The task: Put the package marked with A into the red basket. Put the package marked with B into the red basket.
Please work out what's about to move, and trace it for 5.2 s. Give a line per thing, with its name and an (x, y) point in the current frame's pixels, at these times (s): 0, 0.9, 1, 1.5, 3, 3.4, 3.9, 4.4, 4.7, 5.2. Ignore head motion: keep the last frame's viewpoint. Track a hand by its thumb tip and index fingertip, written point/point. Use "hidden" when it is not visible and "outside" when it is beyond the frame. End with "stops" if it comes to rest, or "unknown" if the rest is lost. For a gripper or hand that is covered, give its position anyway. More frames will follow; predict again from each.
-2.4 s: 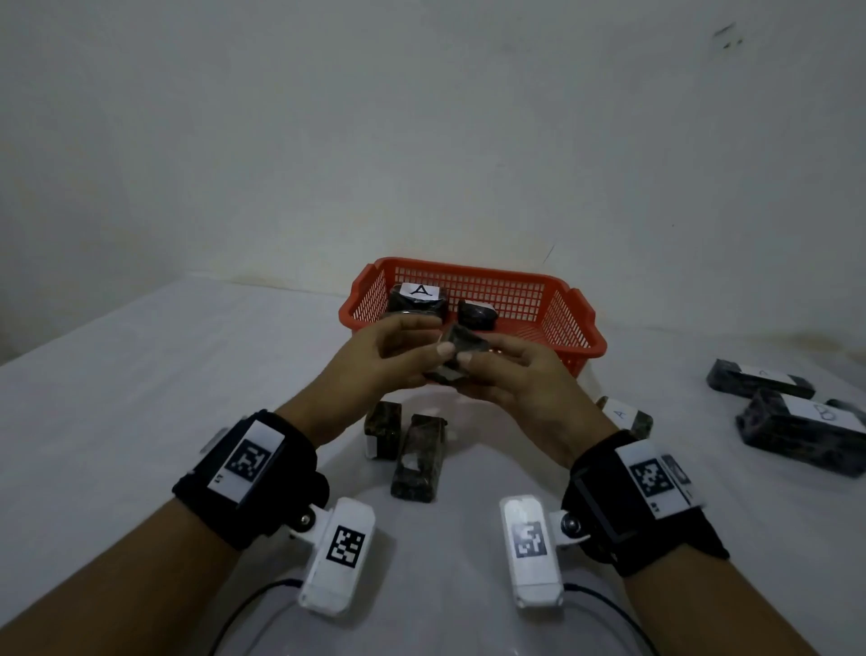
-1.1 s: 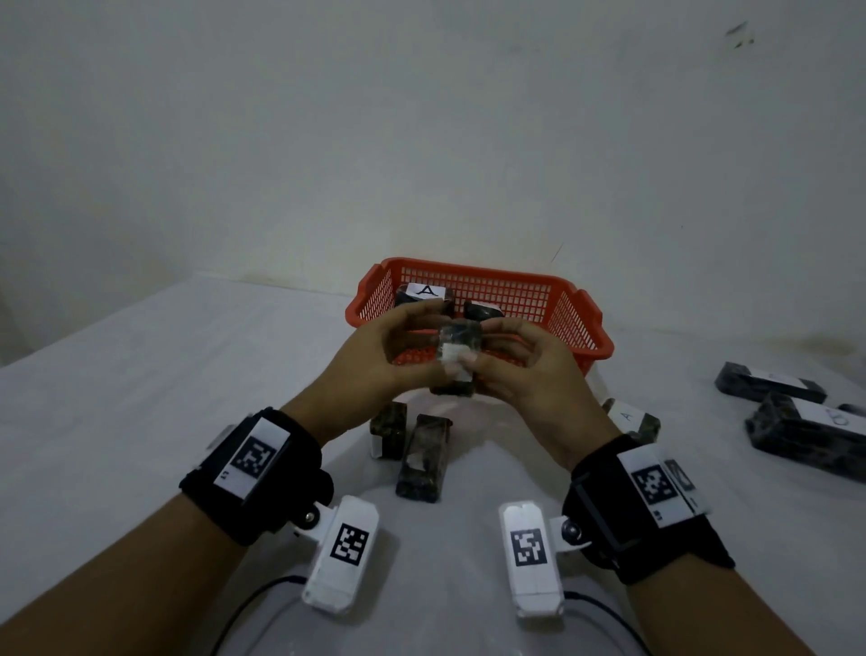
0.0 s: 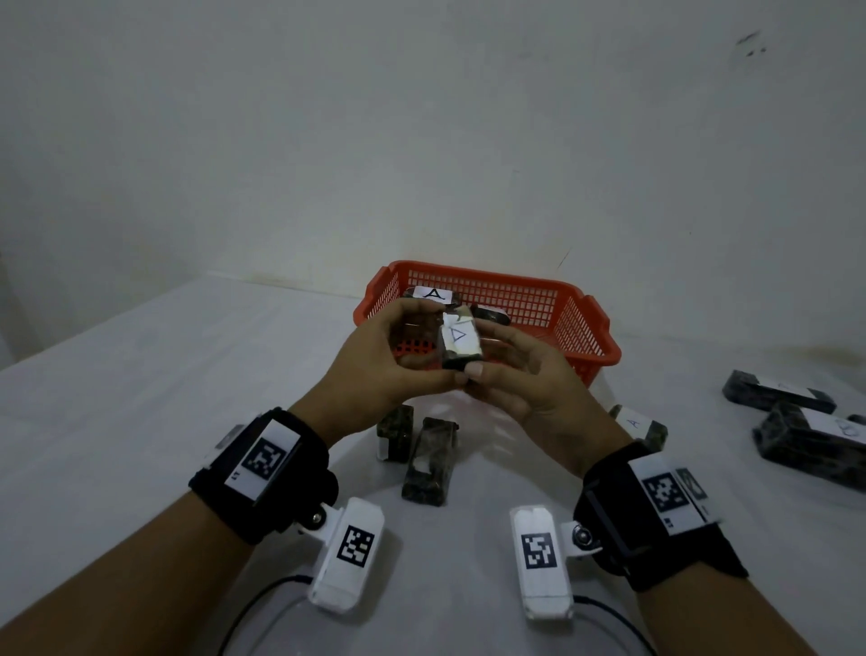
small dark package with A label: (459, 341) (439, 300) (429, 312) (416, 337) hidden hidden hidden hidden hidden hidden
long flat dark package with B label: (432, 461) (432, 461) (432, 461) (432, 461) (432, 461) (432, 461) (450, 445) (456, 412) (476, 361) (511, 352)
left hand: (458, 377)/(443, 313) (386, 275)/(380, 290) (392, 283)/(388, 299) (386, 295)/(390, 302) (390, 277)/(380, 319) (400, 345)/(372, 358) (450, 477)/(421, 461) (449, 422)/(425, 431) (469, 365)/(472, 351) (505, 345)/(507, 336)
right hand: (470, 369)/(470, 325) (457, 299)/(457, 302) (445, 309)/(450, 315) (424, 334)/(439, 336) (457, 293)/(457, 292) (457, 391)/(443, 359) (456, 460)/(427, 422) (457, 421)/(454, 392) (496, 366)/(491, 357) (530, 345)/(522, 340)

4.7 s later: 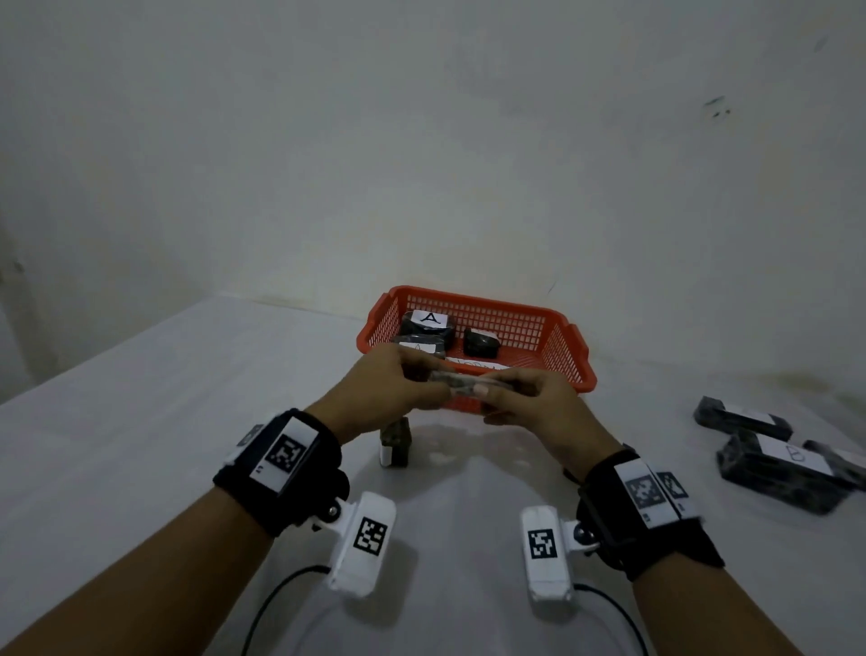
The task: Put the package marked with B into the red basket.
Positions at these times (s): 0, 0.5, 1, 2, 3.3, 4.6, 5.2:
long flat dark package with B label: (463, 384) (492, 377) (494, 384) (503, 394) (504, 398) (505, 392) (503, 389)
left hand: (455, 390)/(459, 376) (488, 372)/(490, 363) (485, 383)/(494, 368) (488, 398)/(495, 373) (486, 389)/(496, 377) (510, 396)/(519, 376) (508, 394)/(515, 373)
right hand: (479, 391)/(475, 382) (509, 372)/(504, 367) (528, 384)/(519, 375) (528, 401)/(527, 383) (530, 400)/(523, 386) (529, 394)/(508, 384) (517, 401)/(509, 374)

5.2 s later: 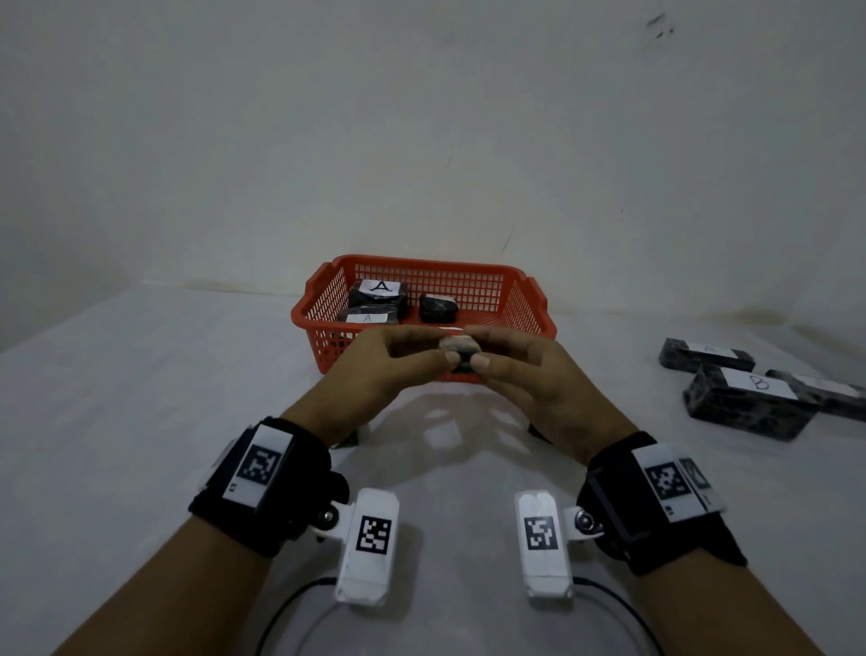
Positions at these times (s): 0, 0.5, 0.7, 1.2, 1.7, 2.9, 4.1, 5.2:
long flat dark package with B label: (460, 353) (470, 365) (457, 361) (470, 352) (469, 356) (439, 302) (414, 329) (418, 325)
left hand: (459, 353)/(467, 330) (472, 396)/(464, 308) (452, 344)/(453, 300) (481, 366)/(473, 323) (468, 384)/(455, 315) (368, 258)/(382, 253) (341, 283)/(347, 298) (338, 292)/(337, 304)
right hand: (470, 360)/(462, 333) (482, 349)/(481, 331) (470, 357)/(473, 323) (485, 354)/(467, 339) (479, 375)/(472, 326) (440, 307)/(441, 312) (412, 331)/(423, 335) (442, 292)/(452, 302)

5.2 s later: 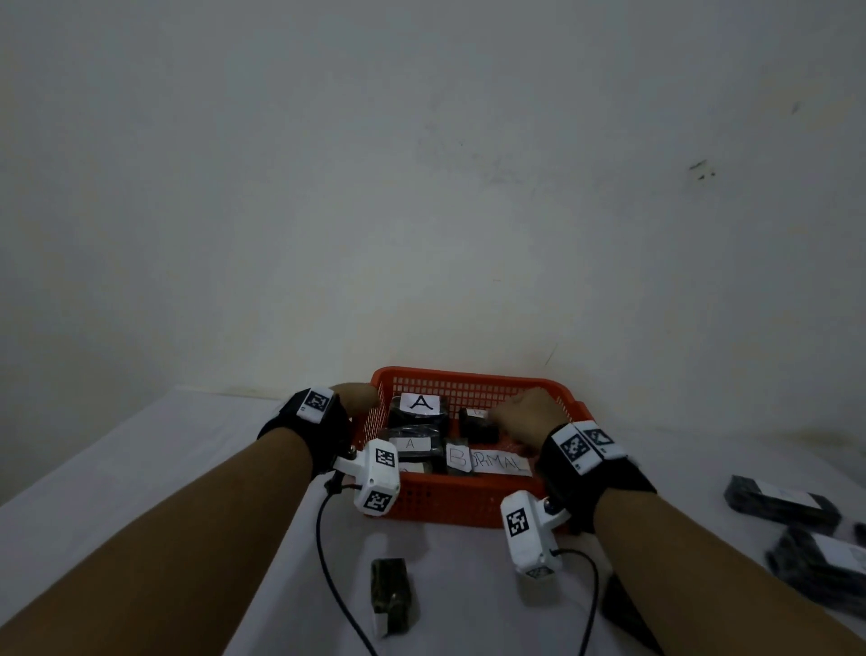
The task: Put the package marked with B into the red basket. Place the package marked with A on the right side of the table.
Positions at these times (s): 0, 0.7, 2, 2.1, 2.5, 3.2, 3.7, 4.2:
boxy camouflage package with A label: (624, 611) (624, 611) (656, 603) (660, 592) (657, 527) (548, 523) (544, 529) (542, 539)
left hand: (376, 409)/(372, 417) (548, 501)/(544, 458) (653, 612)/(640, 542) (662, 612)/(644, 548) (664, 543)/(648, 511) (540, 527)/(548, 495) (528, 542)/(529, 495) (541, 572)/(534, 505)
right hand: (488, 420)/(497, 428) (580, 538)/(587, 483) (681, 644)/(675, 582) (684, 626)/(678, 564) (684, 532)/(659, 528) (551, 515)/(532, 494) (559, 533)/(540, 503) (554, 568)/(546, 507)

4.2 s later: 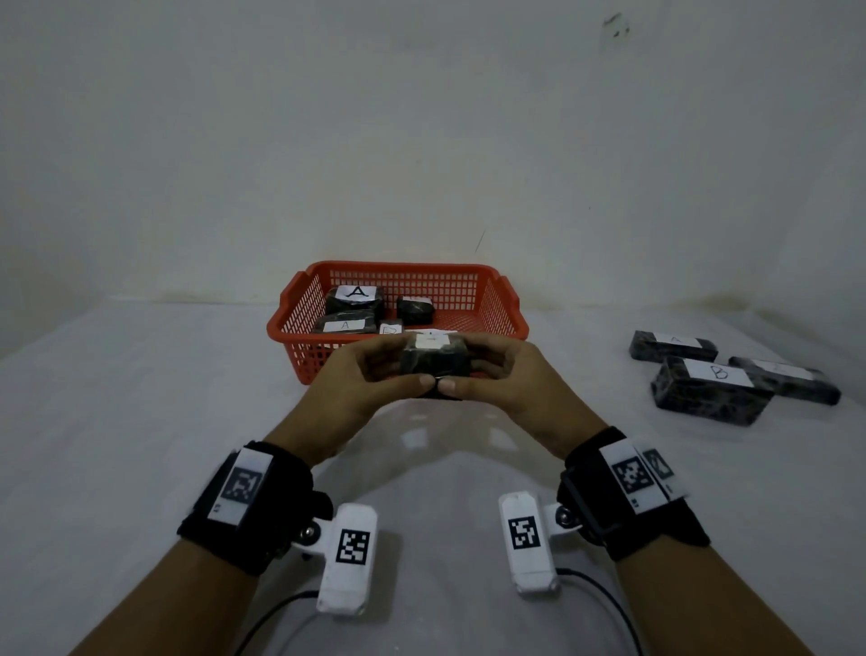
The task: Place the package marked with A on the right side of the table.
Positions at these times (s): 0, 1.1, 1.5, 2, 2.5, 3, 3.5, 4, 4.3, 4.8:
boxy camouflage package with A label: (436, 363) (446, 380) (441, 381) (445, 373) (442, 379) (445, 377) (442, 387) (435, 377) (439, 368) (442, 372)
left hand: (427, 380)/(429, 336) (430, 371)/(435, 348) (426, 379)/(430, 348) (441, 398)/(431, 337) (432, 378)/(431, 342) (437, 408)/(430, 336) (422, 370)/(432, 343) (421, 385)/(425, 332) (423, 386)/(420, 331) (423, 366)/(435, 350)
right hand: (445, 383)/(443, 340) (448, 370)/(442, 353) (446, 380)/(438, 353) (454, 365)/(442, 356) (449, 378)/(435, 356) (450, 373)/(439, 362) (447, 375)/(437, 359) (453, 365)/(437, 355) (453, 357)/(434, 353) (458, 361)/(444, 353)

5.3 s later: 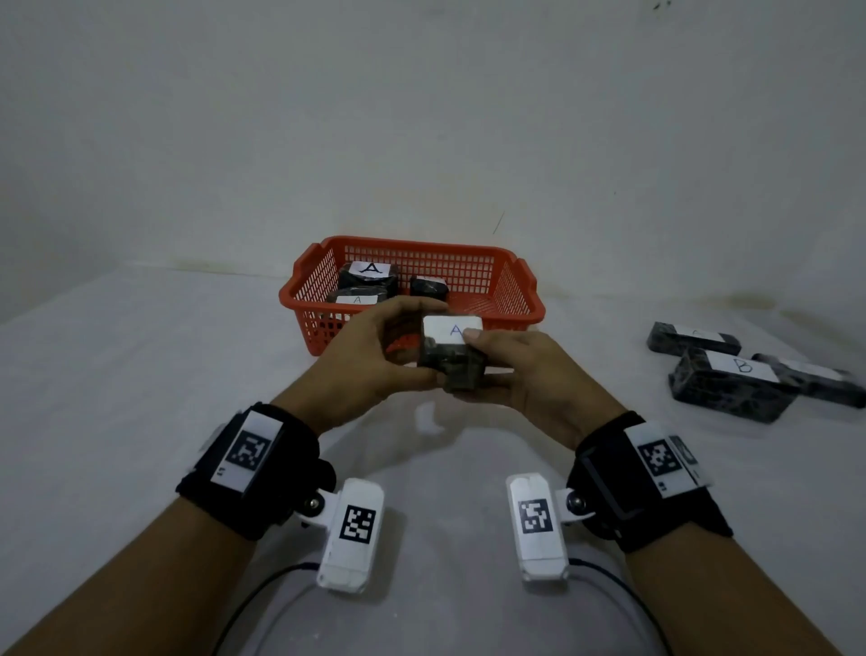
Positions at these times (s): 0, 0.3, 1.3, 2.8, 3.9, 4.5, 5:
boxy camouflage package with A label: (453, 350) (448, 350) (453, 345) (472, 328) outside outside outside
left hand: (438, 379)/(439, 310) (438, 345)/(436, 303) (437, 336)/(452, 323) (451, 320)/(457, 313) outside (857, 436)/(837, 422) outside/(848, 422)
right hand: (465, 335)/(449, 335) (460, 355)/(458, 322) (468, 350)/(454, 327) (487, 325)/(477, 318) outside outside outside

